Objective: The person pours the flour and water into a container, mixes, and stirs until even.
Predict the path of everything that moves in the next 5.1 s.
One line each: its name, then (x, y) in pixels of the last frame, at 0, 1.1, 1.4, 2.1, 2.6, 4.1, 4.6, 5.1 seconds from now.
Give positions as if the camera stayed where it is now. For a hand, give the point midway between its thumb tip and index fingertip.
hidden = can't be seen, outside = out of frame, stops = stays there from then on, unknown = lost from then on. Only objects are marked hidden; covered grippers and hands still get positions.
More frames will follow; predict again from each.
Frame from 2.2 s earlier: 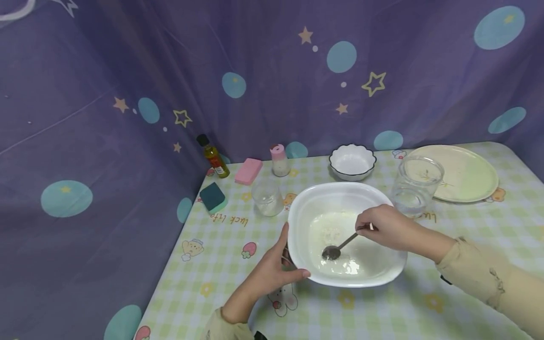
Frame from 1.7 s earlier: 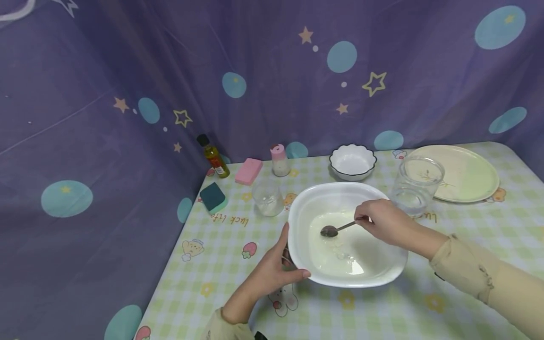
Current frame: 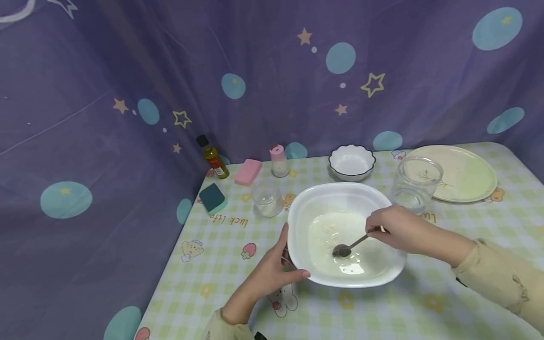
dark brown wooden spoon: (354, 244) (361, 223) (374, 223) (373, 248) (347, 251) (368, 218) (381, 229) (379, 247)
right hand: (363, 237) (370, 221) (383, 220) (380, 237) (353, 240) (376, 214) (389, 222) (386, 237)

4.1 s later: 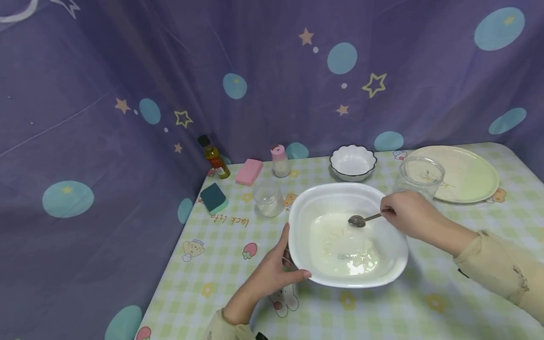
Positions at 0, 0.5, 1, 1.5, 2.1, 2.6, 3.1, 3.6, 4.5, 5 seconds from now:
dark brown wooden spoon: (370, 218) (382, 229) (381, 247) (357, 252) (338, 244) (348, 227) (370, 225) (379, 243) (341, 250) (336, 233)
right hand: (377, 215) (390, 223) (388, 237) (367, 242) (348, 237) (357, 225) (380, 221) (389, 234) (351, 243) (346, 230)

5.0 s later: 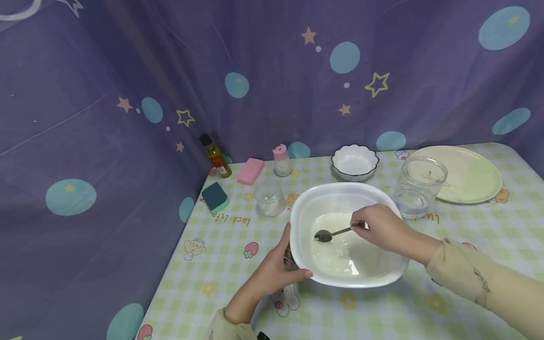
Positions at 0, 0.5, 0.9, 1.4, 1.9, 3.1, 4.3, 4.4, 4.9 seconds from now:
dark brown wooden spoon: (337, 232) (355, 218) (374, 225) (383, 244) (364, 249) (347, 224) (367, 250) (363, 250) (349, 236)
right hand: (348, 230) (364, 218) (385, 223) (393, 236) (374, 242) (357, 224) (379, 243) (375, 243) (362, 232)

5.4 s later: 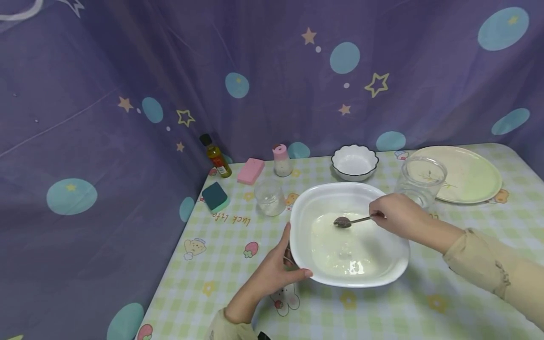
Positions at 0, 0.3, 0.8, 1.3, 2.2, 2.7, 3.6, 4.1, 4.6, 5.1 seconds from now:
dark brown wooden spoon: (356, 221) (369, 218) (380, 235) (358, 247) (346, 223) (366, 215) (371, 247) (346, 252) (332, 237) (343, 224)
right hand: (368, 221) (380, 218) (391, 229) (372, 241) (356, 219) (374, 214) (381, 239) (356, 243) (344, 232) (353, 223)

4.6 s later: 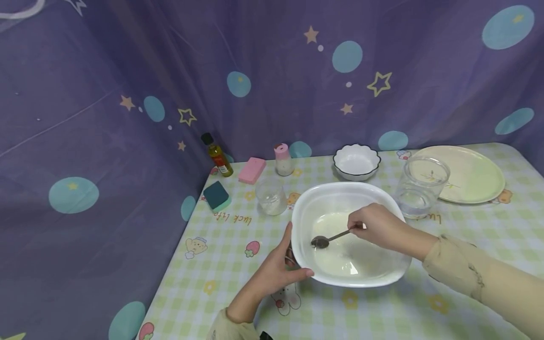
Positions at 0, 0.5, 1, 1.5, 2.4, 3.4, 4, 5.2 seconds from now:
dark brown wooden spoon: (334, 237) (345, 223) (369, 223) (386, 224) (356, 250) (343, 221) (367, 215) (374, 247)
right hand: (346, 232) (356, 223) (381, 221) (393, 223) (367, 242) (354, 220) (373, 210) (377, 233)

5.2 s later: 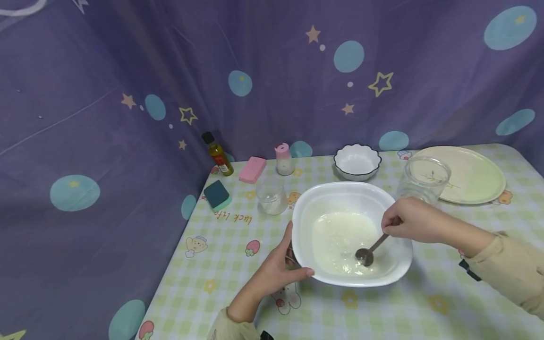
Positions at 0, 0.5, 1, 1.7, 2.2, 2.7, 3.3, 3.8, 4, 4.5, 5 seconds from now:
dark brown wooden spoon: (375, 246) (353, 252) (343, 247) (354, 225) (375, 231) (373, 247) (349, 252) (344, 233) (350, 229) (366, 221) (381, 228)
right hand: (378, 233) (359, 239) (350, 234) (363, 218) (382, 221) (381, 235) (356, 241) (352, 227) (359, 223) (375, 216) (389, 220)

